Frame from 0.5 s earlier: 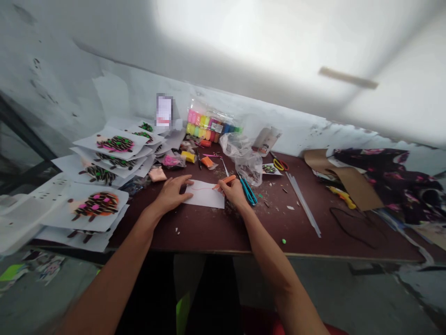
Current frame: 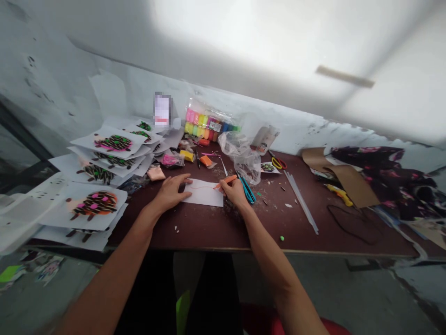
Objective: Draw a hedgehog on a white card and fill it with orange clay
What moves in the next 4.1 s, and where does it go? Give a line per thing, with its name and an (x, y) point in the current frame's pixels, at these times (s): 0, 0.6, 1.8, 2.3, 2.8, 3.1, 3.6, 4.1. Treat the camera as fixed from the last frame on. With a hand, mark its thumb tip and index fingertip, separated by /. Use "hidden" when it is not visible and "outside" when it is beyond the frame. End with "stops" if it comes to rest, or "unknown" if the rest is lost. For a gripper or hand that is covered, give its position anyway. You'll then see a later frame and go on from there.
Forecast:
orange marker pen: (226, 181) (227, 182) (229, 183) (229, 183) (230, 183) (229, 183) (206, 184) (203, 186)
right hand: (220, 181)/(219, 189) (222, 181)/(220, 189) (224, 183)/(224, 191) (225, 185)/(225, 190) (224, 185)/(226, 190) (224, 182)/(224, 187) (199, 184)/(198, 187) (196, 186)/(194, 186)

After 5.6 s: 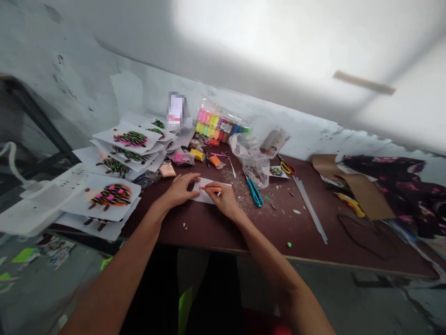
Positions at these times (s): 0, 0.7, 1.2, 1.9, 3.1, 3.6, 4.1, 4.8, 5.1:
orange marker pen: (211, 189) (212, 190) (214, 190) (218, 192) (227, 191) (230, 191) stops
left hand: (197, 192)/(201, 174) (198, 192)/(201, 174) (197, 192)/(200, 174) (196, 193)/(200, 175) (197, 192)/(201, 178) (200, 196)/(201, 177) (200, 196)/(201, 177) (212, 196)/(217, 181) (217, 201)/(221, 186)
right hand: (206, 189)/(203, 189) (207, 190)/(204, 191) (210, 191)/(206, 192) (214, 192)/(209, 195) (222, 194)/(217, 196) (226, 194)/(221, 196) (229, 193)/(225, 194) (230, 192)/(228, 194) (230, 192)/(230, 196)

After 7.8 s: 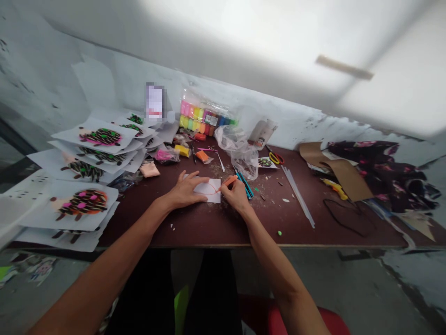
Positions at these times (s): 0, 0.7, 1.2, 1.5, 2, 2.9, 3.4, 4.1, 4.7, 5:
orange marker pen: (226, 183) (227, 183) (226, 184) (228, 183) (231, 181) (218, 181) (215, 177) (219, 176) (211, 182) (207, 184)
left hand: (206, 198)/(210, 182) (207, 198)/(210, 181) (205, 198)/(210, 181) (206, 198)/(210, 181) (203, 194)/(209, 178) (180, 178)/(187, 174) (183, 173)/(189, 172) (187, 176)/(188, 178) (190, 191)/(196, 179) (191, 194)/(197, 179)
right hand: (223, 186)/(224, 188) (223, 186)/(223, 189) (223, 186)/(224, 189) (224, 186)/(224, 188) (227, 184)/(226, 187) (214, 180)/(213, 184) (211, 176)/(209, 181) (216, 174)/(213, 178) (207, 182)/(203, 185) (203, 184)/(198, 186)

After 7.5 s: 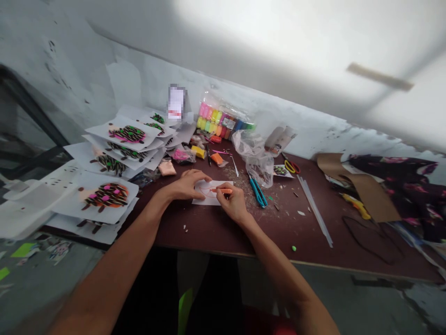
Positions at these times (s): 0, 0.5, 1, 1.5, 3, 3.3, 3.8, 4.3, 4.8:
right hand: (218, 190)/(214, 193) (218, 191)/(214, 194) (219, 188)/(215, 190) (217, 189)/(213, 191) (218, 191)/(214, 194) (216, 192)/(213, 196) (211, 190)/(208, 190) stops

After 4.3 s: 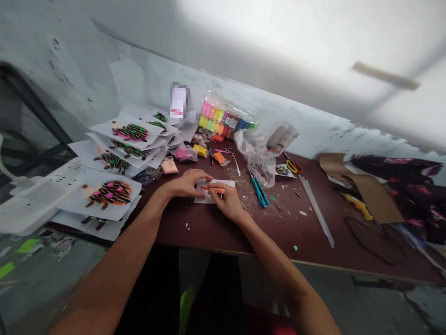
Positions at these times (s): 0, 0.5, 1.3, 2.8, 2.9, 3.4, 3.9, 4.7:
orange marker pen: (215, 190) (215, 190) (216, 191) (223, 194) (224, 194) (229, 191) (232, 191) (240, 187)
right hand: (210, 189)/(205, 188) (211, 189)/(206, 190) (212, 192)/(207, 192) (219, 194)/(214, 197) (220, 194)/(215, 196) (224, 191)/(218, 196) (230, 189)/(226, 194) (238, 185)/(238, 193)

